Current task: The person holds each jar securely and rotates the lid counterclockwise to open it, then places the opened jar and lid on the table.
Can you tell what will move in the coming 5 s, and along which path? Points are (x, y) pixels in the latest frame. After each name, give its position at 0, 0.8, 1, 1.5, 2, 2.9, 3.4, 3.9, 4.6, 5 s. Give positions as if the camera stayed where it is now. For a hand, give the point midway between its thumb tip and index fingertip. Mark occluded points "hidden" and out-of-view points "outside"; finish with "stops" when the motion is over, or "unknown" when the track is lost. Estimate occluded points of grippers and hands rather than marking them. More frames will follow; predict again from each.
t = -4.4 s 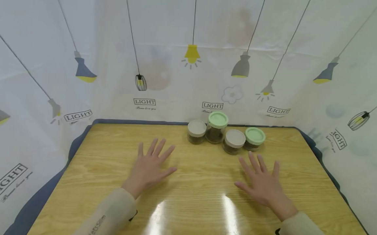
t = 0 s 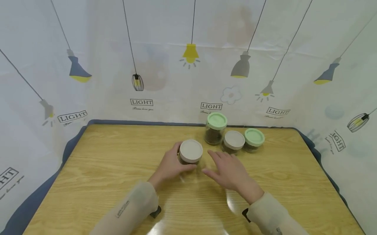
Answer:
short clear jar with dark contents: (190, 160) (188, 171) (187, 172) hidden hidden (185, 178) (185, 179) (187, 178) (186, 177) (186, 180)
round gray jar lid: (191, 150) (193, 162) (192, 162) (192, 162) (191, 164) (189, 170) (189, 171) (190, 167) (191, 169) (191, 173)
left hand: (192, 152) (194, 163) (195, 162) (196, 165) (195, 166) (195, 171) (194, 171) (195, 168) (196, 170) (196, 173)
right hand: (205, 158) (194, 160) (194, 161) (193, 162) (191, 161) (187, 168) (186, 168) (192, 163) (190, 166) (189, 172)

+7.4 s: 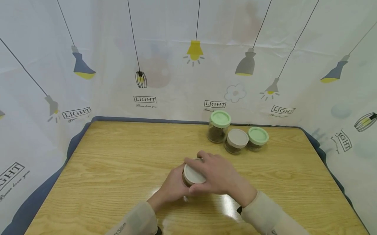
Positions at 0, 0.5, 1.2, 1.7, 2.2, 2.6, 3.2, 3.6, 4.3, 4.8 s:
right hand: (187, 171) (194, 160) (192, 168) (191, 172) (190, 166) (193, 165) (193, 167) (193, 169) (190, 172) (192, 167)

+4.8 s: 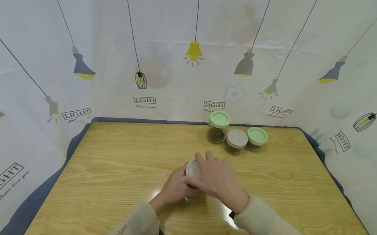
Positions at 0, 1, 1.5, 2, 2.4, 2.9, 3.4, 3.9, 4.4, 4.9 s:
short clear jar with dark contents: (191, 181) (189, 182) (190, 181) (187, 175) (182, 170) (174, 165) (162, 159) (150, 156) (145, 155) (143, 156)
round gray jar lid: (194, 170) (195, 174) (196, 171) (199, 168) (200, 170) (198, 175) (191, 183) (185, 187) (177, 190) (167, 192)
left hand: (201, 172) (201, 175) (201, 175) (196, 170) (188, 166) (179, 163) (167, 156) (155, 152) (151, 152) (148, 152)
right hand: (191, 167) (191, 172) (193, 168) (194, 163) (195, 166) (192, 172) (186, 180) (179, 185) (172, 187) (163, 188)

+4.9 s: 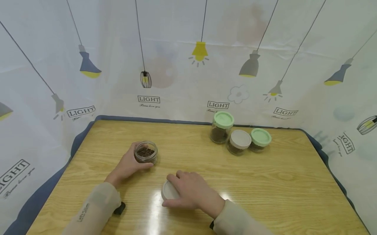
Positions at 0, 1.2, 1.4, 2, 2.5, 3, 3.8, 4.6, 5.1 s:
round gray jar lid: (171, 191) (162, 189) (160, 189) (153, 192) (143, 195) (141, 193) (140, 192) (144, 191) (144, 191)
left hand: (151, 151) (142, 154) (135, 151) (132, 150) (132, 150) (132, 151) (132, 151) (130, 151) (132, 154)
right hand: (167, 187) (157, 186) (155, 185) (150, 188) (144, 190) (144, 189) (143, 189) (170, 171) (188, 164)

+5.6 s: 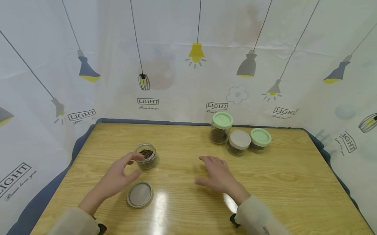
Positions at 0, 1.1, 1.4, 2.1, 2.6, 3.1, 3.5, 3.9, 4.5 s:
tall jar with green lid: (221, 128) (221, 128) (221, 128) (221, 128) (221, 128) (221, 128) (221, 128) (220, 128) (211, 132)
left hand: (146, 162) (194, 154) (201, 148) (209, 136) (214, 131) (219, 127) (220, 127) (220, 127) (212, 131)
right hand: (197, 166) (218, 165) (221, 165) (224, 167) stops

